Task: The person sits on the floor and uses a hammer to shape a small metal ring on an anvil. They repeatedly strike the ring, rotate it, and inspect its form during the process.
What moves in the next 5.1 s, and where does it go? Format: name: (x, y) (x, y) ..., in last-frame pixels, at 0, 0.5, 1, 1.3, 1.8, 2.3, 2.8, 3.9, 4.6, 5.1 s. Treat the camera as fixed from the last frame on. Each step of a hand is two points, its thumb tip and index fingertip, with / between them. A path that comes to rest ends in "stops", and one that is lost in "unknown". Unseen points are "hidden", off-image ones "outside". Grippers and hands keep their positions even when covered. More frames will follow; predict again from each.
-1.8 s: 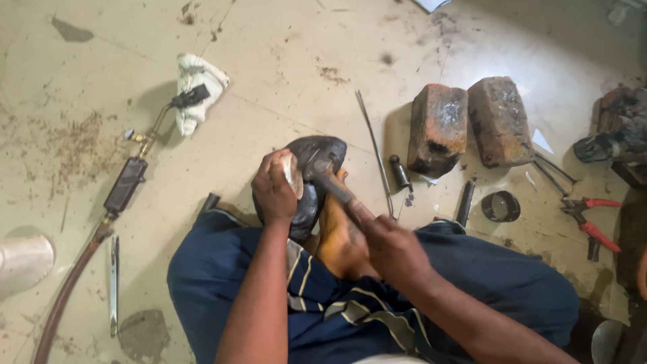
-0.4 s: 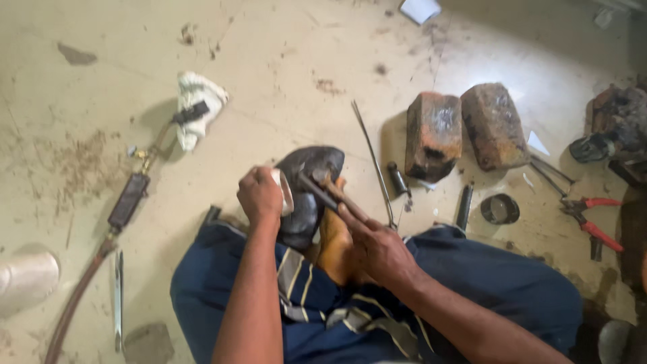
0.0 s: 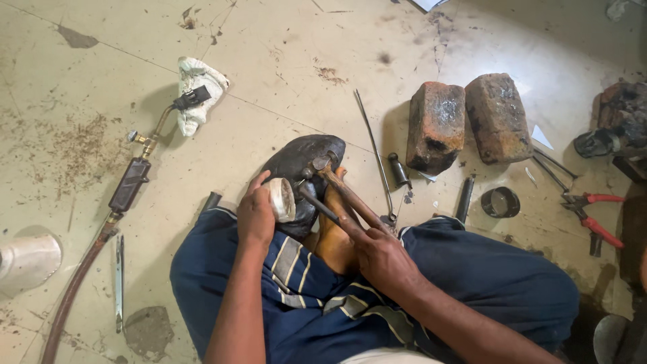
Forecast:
wide silver metal ring: (282, 200) (294, 177) (283, 181) (286, 195) (277, 185) (282, 196) (287, 194) (283, 190) (282, 194) (281, 200)
small hammer with dark handle: (329, 212) (337, 195) (325, 202) (333, 205) (341, 200) (321, 213) (334, 208) (344, 194) (327, 210) (348, 191)
left hand: (263, 182)/(271, 170) (279, 166)/(287, 160) (267, 159)/(276, 163) (273, 183)/(272, 171) (299, 199)/(275, 159) (292, 222)/(273, 169) (298, 218)/(277, 168) (299, 216)/(285, 165) (289, 217)/(276, 170) (287, 224)/(275, 175)
right hand: (359, 243)/(345, 217) (367, 229)/(355, 201) (359, 232)/(345, 200) (364, 241)/(350, 212) (368, 242)/(357, 213) (360, 241)/(342, 213) (363, 241)/(349, 209) (373, 238)/(363, 207) (364, 241)/(347, 211) (377, 232)/(366, 202)

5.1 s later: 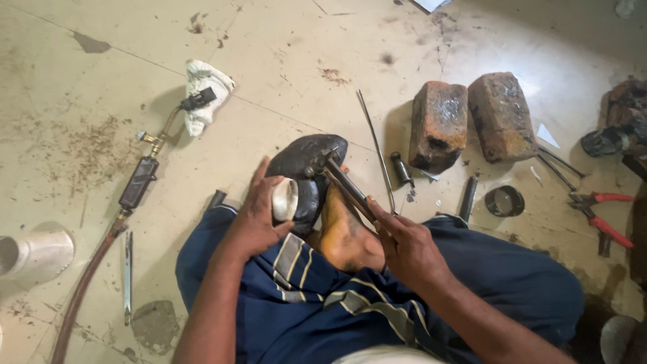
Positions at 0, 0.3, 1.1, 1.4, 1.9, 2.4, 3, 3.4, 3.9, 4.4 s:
small hammer with dark handle: (350, 189) (351, 190) (334, 204) (341, 197) (346, 198) (325, 209) (330, 197) (329, 204) (341, 204) (342, 205)
left hand: (291, 223)/(278, 174) (293, 225)/(278, 161) (305, 217)/(281, 169) (309, 222)/(273, 166) (301, 216)/(278, 169) (304, 218)/(280, 169) (304, 216)/(279, 167) (304, 215)/(279, 164) (292, 214)/(266, 168) (292, 224)/(279, 176)
right hand: (379, 230)/(368, 201) (380, 230)/(369, 199) (367, 242)/(349, 209) (372, 244)/(361, 212) (379, 236)/(367, 208) (365, 238)/(348, 208) (367, 237)/(346, 207) (366, 236)/(351, 202) (371, 235)/(359, 210) (369, 236)/(357, 210)

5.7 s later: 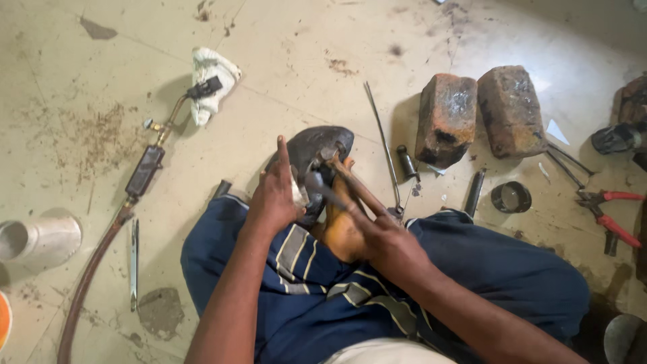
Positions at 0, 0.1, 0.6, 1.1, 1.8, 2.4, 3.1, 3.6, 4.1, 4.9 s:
wide silver metal ring: (297, 192) (297, 189) (294, 187) (294, 179) (294, 189) (298, 188) (287, 200) (372, 269) (371, 270) (281, 185)
small hammer with dark handle: (338, 201) (331, 199) (331, 196) (332, 189) (339, 196) (331, 205) (346, 217) (345, 211) (345, 210) (350, 213)
left hand: (301, 205)/(276, 135) (301, 211)/(275, 137) (302, 213)/(271, 141) (298, 209)/(271, 134) (300, 218)/(282, 147) (305, 209)/(291, 158) (306, 232)/(280, 167) (378, 320)/(356, 214) (375, 310)/(354, 223) (270, 170)/(279, 158)
right hand: (369, 231)/(354, 200) (369, 234)/(352, 204) (372, 232)/(348, 198) (368, 232)/(351, 196) (372, 229)/(356, 197) (370, 234)/(353, 202) (374, 249)/(361, 218) (382, 339)/(378, 204) (354, 305)/(368, 222) (364, 249)/(363, 211)

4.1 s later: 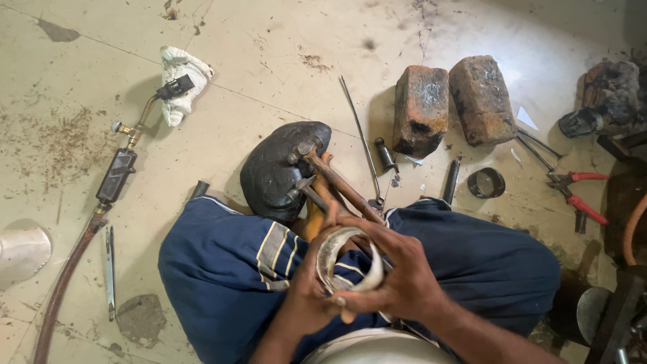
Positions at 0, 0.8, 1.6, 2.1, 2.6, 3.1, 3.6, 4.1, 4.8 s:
wide silver metal ring: (350, 262) (258, 184) (275, 177) (266, 144) (279, 144) (276, 146) stops
small hammer with dark handle: (321, 204) (330, 209) (315, 203) (350, 180) (304, 148) (305, 159) (300, 160) (304, 160) (306, 160)
left hand: (354, 301)/(332, 217) (246, 169)/(255, 158) (262, 137)/(271, 149) (253, 106)/(264, 120) (267, 104)/(279, 119) (261, 112)/(272, 121) (257, 115)/(268, 123) (252, 120)/(252, 125) (254, 116)/(273, 126)
right hand: (334, 298)/(345, 215) (346, 243)/(343, 205) (339, 227)/(328, 199) (373, 222)/(370, 188) (339, 185)/(328, 157) (344, 186)/(325, 167) (339, 182)/(323, 166) (345, 181)/(328, 162) (345, 183)/(331, 165)

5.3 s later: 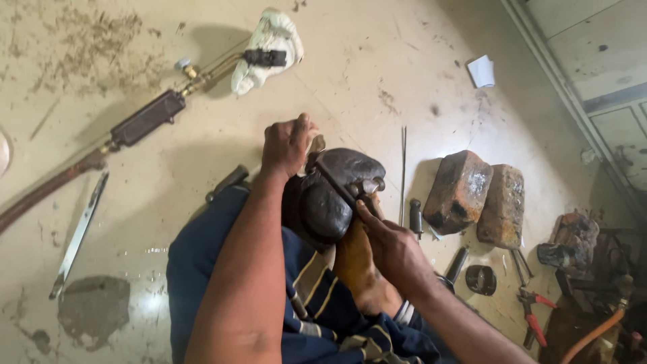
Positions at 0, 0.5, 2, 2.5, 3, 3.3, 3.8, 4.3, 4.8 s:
wide silver metal ring: (311, 153) (311, 164) (312, 151) (311, 152) (315, 153) (316, 157) (312, 159) (342, 147) (323, 147)
small hammer with dark handle: (340, 189) (380, 160) (350, 186) (350, 186) (349, 184) (358, 178) (353, 182) (361, 185) (374, 178)
left hand: (307, 119)/(309, 125) (313, 124)/(301, 143) (299, 114)/(299, 133) (297, 113)/(300, 141) (306, 109)/(306, 127) (311, 110)/(307, 131) (308, 113)/(305, 139) (335, 116)/(337, 119) (320, 113)/(321, 129)
right hand: (373, 228)/(364, 204) (404, 220)/(399, 196) (380, 231)/(374, 210) (375, 231)/(368, 202) (375, 228)/(367, 207) (380, 229)/(373, 200) (378, 229)/(370, 205) (386, 225)/(380, 198) (399, 226)/(396, 201)

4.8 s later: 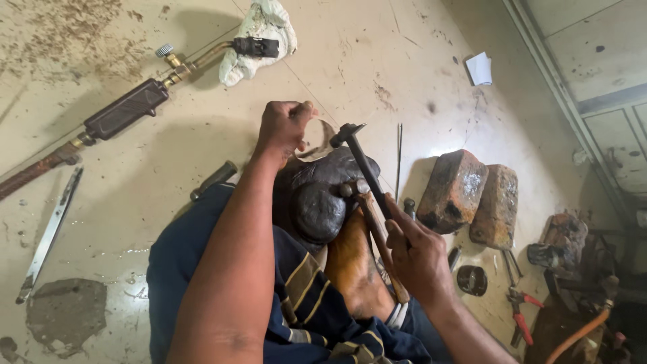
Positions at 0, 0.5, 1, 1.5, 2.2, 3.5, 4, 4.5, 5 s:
wide silver metal ring: (315, 140) (316, 151) (316, 149) (309, 149) (311, 157) (312, 151) (315, 140) (314, 152) (317, 150)
small hammer with dark handle: (367, 174) (370, 152) (340, 187) (331, 192) (348, 195) (358, 179) (343, 178) (358, 174) (346, 184)
left hand: (313, 104)/(314, 121) (317, 113)/(318, 126) (311, 116)/(312, 132) (301, 114)/(306, 126) (319, 112)/(317, 125) (317, 104)/(307, 118) (302, 103)/(308, 107) (309, 107)/(307, 130) (322, 102)/(317, 121)
right hand: (391, 224)/(388, 198) (394, 217)/(384, 192) (374, 234)/(365, 211) (367, 235)/(361, 217) (384, 233)/(379, 209) (381, 229)/(373, 205) (371, 221)/(369, 201) (375, 228)/(370, 204) (376, 231)/(368, 205)

